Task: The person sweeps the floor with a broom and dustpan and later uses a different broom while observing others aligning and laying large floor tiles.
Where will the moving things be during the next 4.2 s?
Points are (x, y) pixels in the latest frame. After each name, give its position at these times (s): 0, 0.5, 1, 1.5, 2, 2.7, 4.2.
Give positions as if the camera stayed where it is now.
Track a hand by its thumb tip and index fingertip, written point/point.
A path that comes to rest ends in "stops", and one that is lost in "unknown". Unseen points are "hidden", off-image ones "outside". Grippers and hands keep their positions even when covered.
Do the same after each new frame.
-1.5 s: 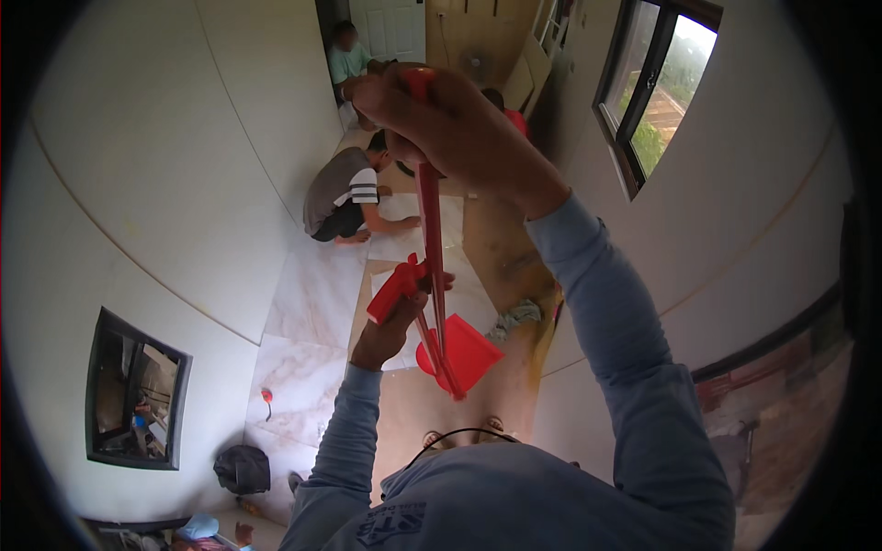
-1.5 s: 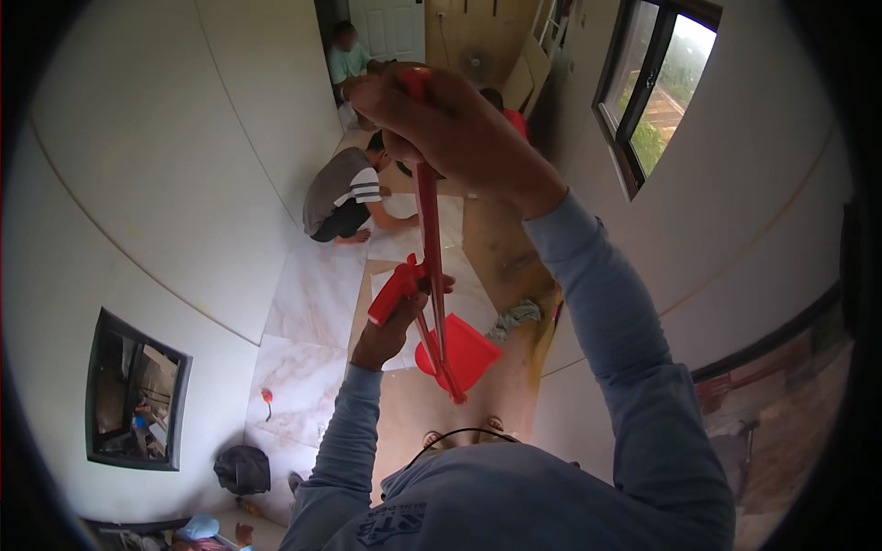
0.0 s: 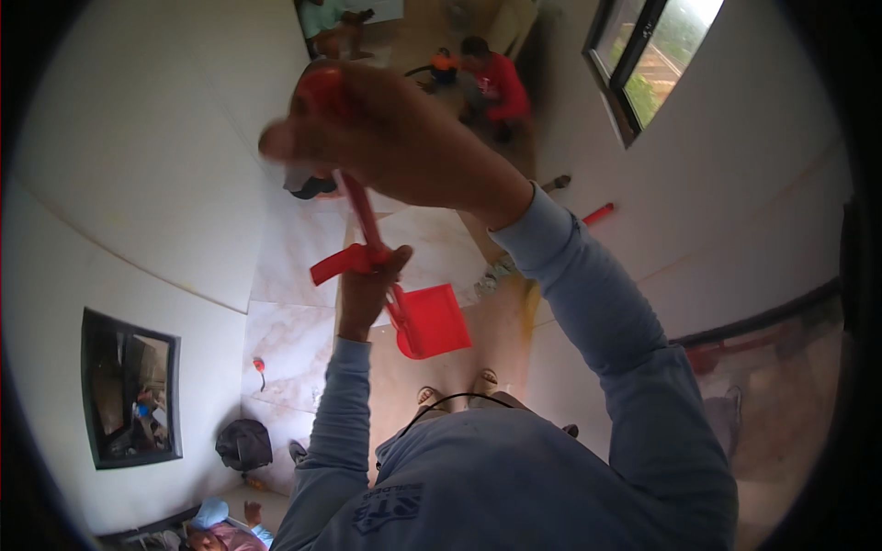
red long-handled dustpan: (429, 320) (386, 325) (393, 337) (434, 295) (437, 303) (428, 296) (420, 312)
red plastic broom: (369, 231) (304, 347) (322, 317) (365, 291) (371, 285) (398, 291) (344, 311)
pale green rag: (495, 274) (495, 274) (495, 274) (495, 274) (495, 274) (497, 258) (367, 348)
yellow grass broom with red handle: (535, 292) (535, 292) (535, 292) (535, 292) (535, 292) (535, 292) (525, 184)
left hand: (404, 252)/(391, 263) (338, 339)/(339, 340) (348, 318)/(349, 323) (390, 287)/(385, 289) (394, 291)/(390, 293) (401, 289)/(397, 293) (381, 313)/(371, 315)
right hand: (268, 145)/(316, 150) (535, 420)/(545, 426) (537, 343)/(538, 353) (537, 238)/(540, 245) (510, 251)/(512, 256) (491, 244)/(497, 243) (541, 197)/(544, 197)

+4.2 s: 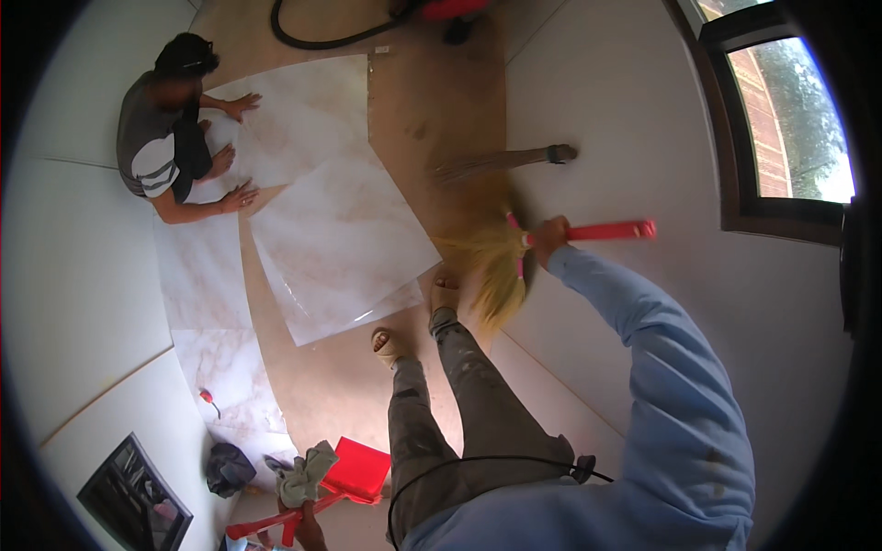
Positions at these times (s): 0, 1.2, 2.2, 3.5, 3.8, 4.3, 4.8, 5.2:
red long-handled dustpan: (354, 472) (403, 450) (382, 502) (383, 467) (452, 316) (373, 28) outside outside
red plastic broom: (276, 521) (284, 531) (297, 544) (287, 431) (296, 265) (323, 20) outside outside
pale green rag: (307, 474) (319, 485) (330, 481) (351, 412) (379, 329) (397, 191) (361, 101) (345, 68)
yellow grass broom with red handle: (522, 242) (518, 217) (529, 186) outside outside hidden outside outside
brown stick broom: (503, 160) (503, 175) (540, 112) outside outside outside outside outside
left hand: (311, 504)/(301, 497) (324, 504)/(321, 500) (332, 530)/(318, 522) (324, 432)/(316, 422) (371, 269)/(356, 258) (414, 16)/(404, 16) outside outside
right hand: (544, 243)/(547, 241) (559, 169)/(559, 163) (610, 186)/(600, 157) outside unknown

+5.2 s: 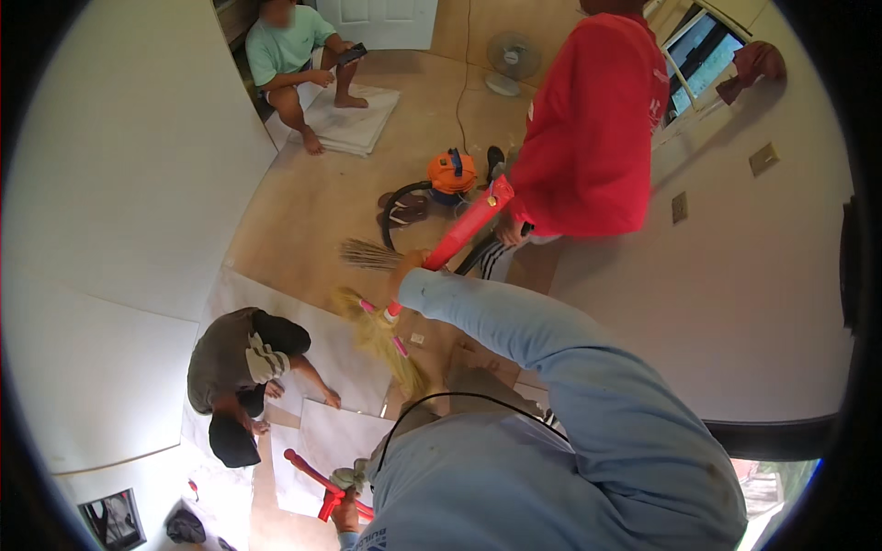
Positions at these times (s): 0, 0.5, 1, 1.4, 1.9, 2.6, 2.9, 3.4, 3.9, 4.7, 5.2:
red long-handled dustpan: (333, 501) (398, 437) (449, 316) (445, 227) (438, 131) (454, 51) (437, 19) outside outside outside outside
red plastic broom: (320, 478) (352, 410) (386, 276) (394, 170) (401, 71) outside outside outside outside outside outside
pale green rag: (350, 477) (345, 438) (343, 361) (332, 292) (343, 228) (329, 145) (323, 106) (354, 88) (383, 53) (426, 34) (446, 32)
yellow grass broom with red handle: (387, 320) (439, 264) (502, 210) (528, 168) (542, 120) (534, 95) (498, 70) (421, 50) (412, 38) (461, 25) (487, 23)
brown stick broom: (375, 256) (430, 211) (497, 164) (531, 132) (553, 94) (543, 73) (508, 48) (445, 31) (439, 21) (485, 21) (510, 22)
left hand: (352, 490)/(348, 488) (377, 427)/(362, 420) (393, 324)/(383, 315) (387, 227)/(373, 220) (390, 130)/(378, 124) (398, 46)/(393, 39) (385, 13)/(383, 8) outside outside outside outside
right hand: (418, 300)/(416, 288) (471, 246)/(470, 240) (533, 196)/(533, 192) (562, 161)/(560, 157) (582, 121)/(582, 121) (579, 101)/(579, 100) (535, 73)/(538, 75) (454, 50)/(461, 50) (444, 37)/(449, 38) (482, 29)/(486, 33) (505, 25)/(509, 29)

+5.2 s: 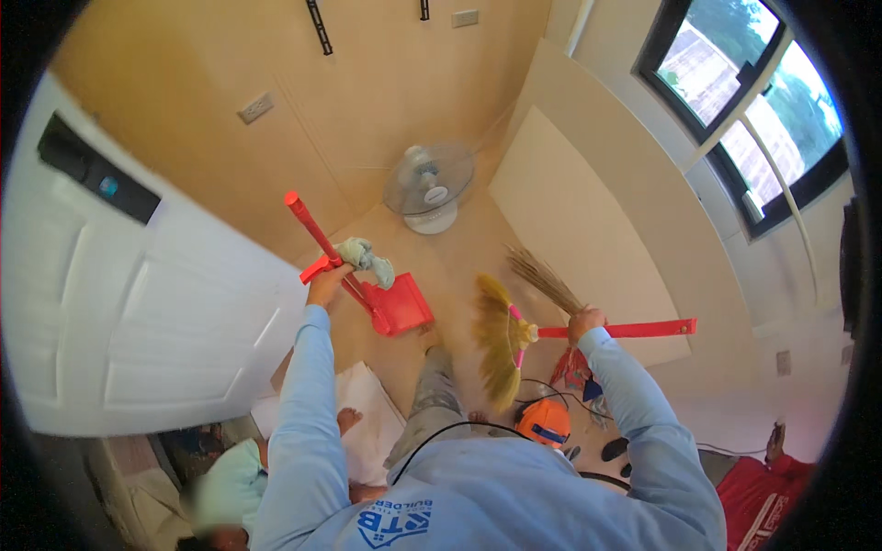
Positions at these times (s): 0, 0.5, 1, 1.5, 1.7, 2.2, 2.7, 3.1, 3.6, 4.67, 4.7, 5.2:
red long-handled dustpan: (395, 304) (364, 233) (359, 208) (351, 202) (342, 200) (330, 204) (328, 195) stops
red plastic broom: (325, 245) (308, 179) (312, 166) (294, 157) (295, 155) (279, 158) (291, 145) stops
pale green rag: (365, 259) (343, 219) (340, 206) (356, 196) stops
yellow grass broom with red handle: (526, 333) (518, 269) (510, 248) (509, 244) (500, 239) (416, 220) (363, 221) (353, 203) (355, 191) stops
brown stick broom: (549, 284) (532, 212) (522, 196) (516, 192) (494, 184) (387, 183) (323, 204) (315, 201) (325, 192) (300, 201) (300, 200) (307, 189)
left hand: (352, 262)/(350, 259) (325, 187)/(324, 192) (326, 170)/(321, 160) (315, 160)/(307, 153) (312, 156)/(306, 149) (297, 157)/(284, 161) (305, 215)/(305, 217) (356, 229)/(355, 230) (442, 299)/(447, 303) (427, 314)/(432, 315) (427, 314)/(432, 316) (401, 318)/(405, 320)
right hand: (574, 332)/(578, 325) (557, 251)/(563, 248) (547, 229)/(552, 229) (539, 219)/(542, 220) (523, 194)/(527, 196) (415, 164)/(416, 157) (344, 188)/(341, 184) (326, 176)/(322, 173) (332, 169)/(325, 165) (291, 184)/(289, 182) (291, 183)/(289, 181) (331, 213)/(332, 210)

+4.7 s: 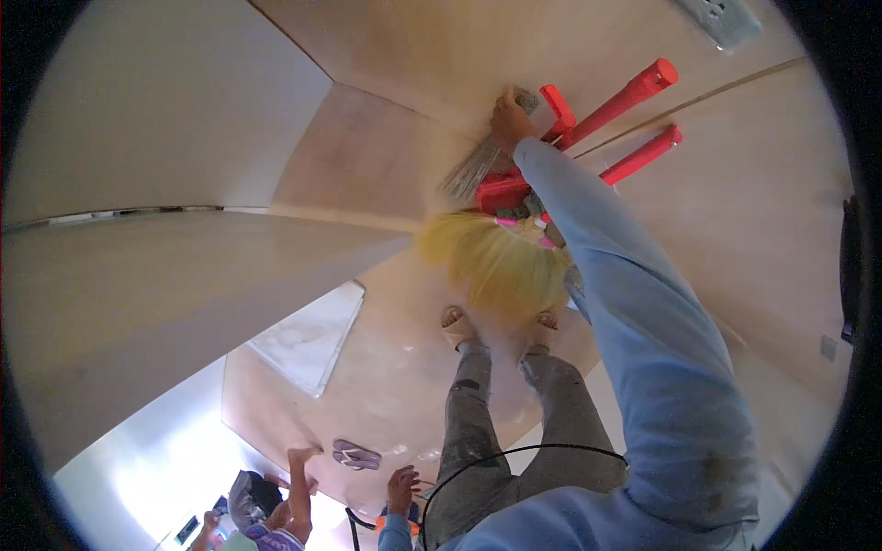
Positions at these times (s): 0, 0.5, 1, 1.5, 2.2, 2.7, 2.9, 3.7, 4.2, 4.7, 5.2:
brown stick broom: (481, 158) (505, 174) (505, 174) (505, 174) hidden hidden hidden hidden hidden hidden hidden
left hand: (409, 473)/(411, 468) (387, 469)/(388, 465) (532, 499)/(519, 490) (505, 513)/(499, 507) (429, 541)/(428, 536) (440, 527)/(438, 521) (412, 528)/(411, 522) (334, 520)/(332, 515) outside/(292, 550) (306, 537)/(307, 533) outside/(281, 548)
right hand: (501, 130)/(503, 120) (483, 278)/(490, 267) (608, 405)/(612, 395) (589, 382)/(588, 375) (398, 491)/(405, 478) (348, 425)/(344, 415) (289, 450)/(289, 439) (232, 466)/(235, 458) (202, 493)/(204, 487) (211, 495)/(211, 488) (208, 513)/(209, 510)

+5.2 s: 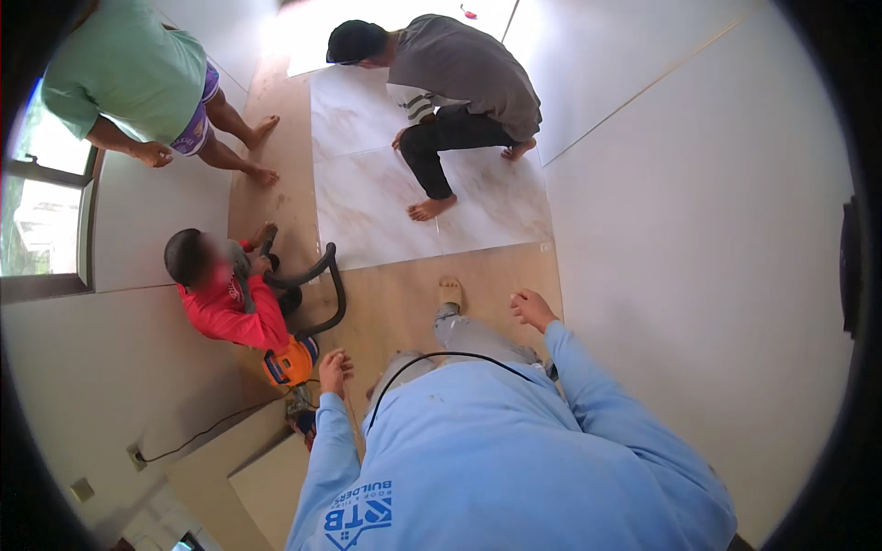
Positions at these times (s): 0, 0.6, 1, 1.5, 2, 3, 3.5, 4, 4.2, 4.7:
left hand: (339, 355)/(342, 351) (339, 353)/(342, 348) (288, 317)/(293, 312) (309, 339)/(310, 333) (302, 325)/(305, 321) stops
right hand: (512, 297)/(512, 303) (512, 294)/(511, 299) (469, 301)/(469, 308) (477, 308)/(478, 316) (477, 304)/(478, 308) stops

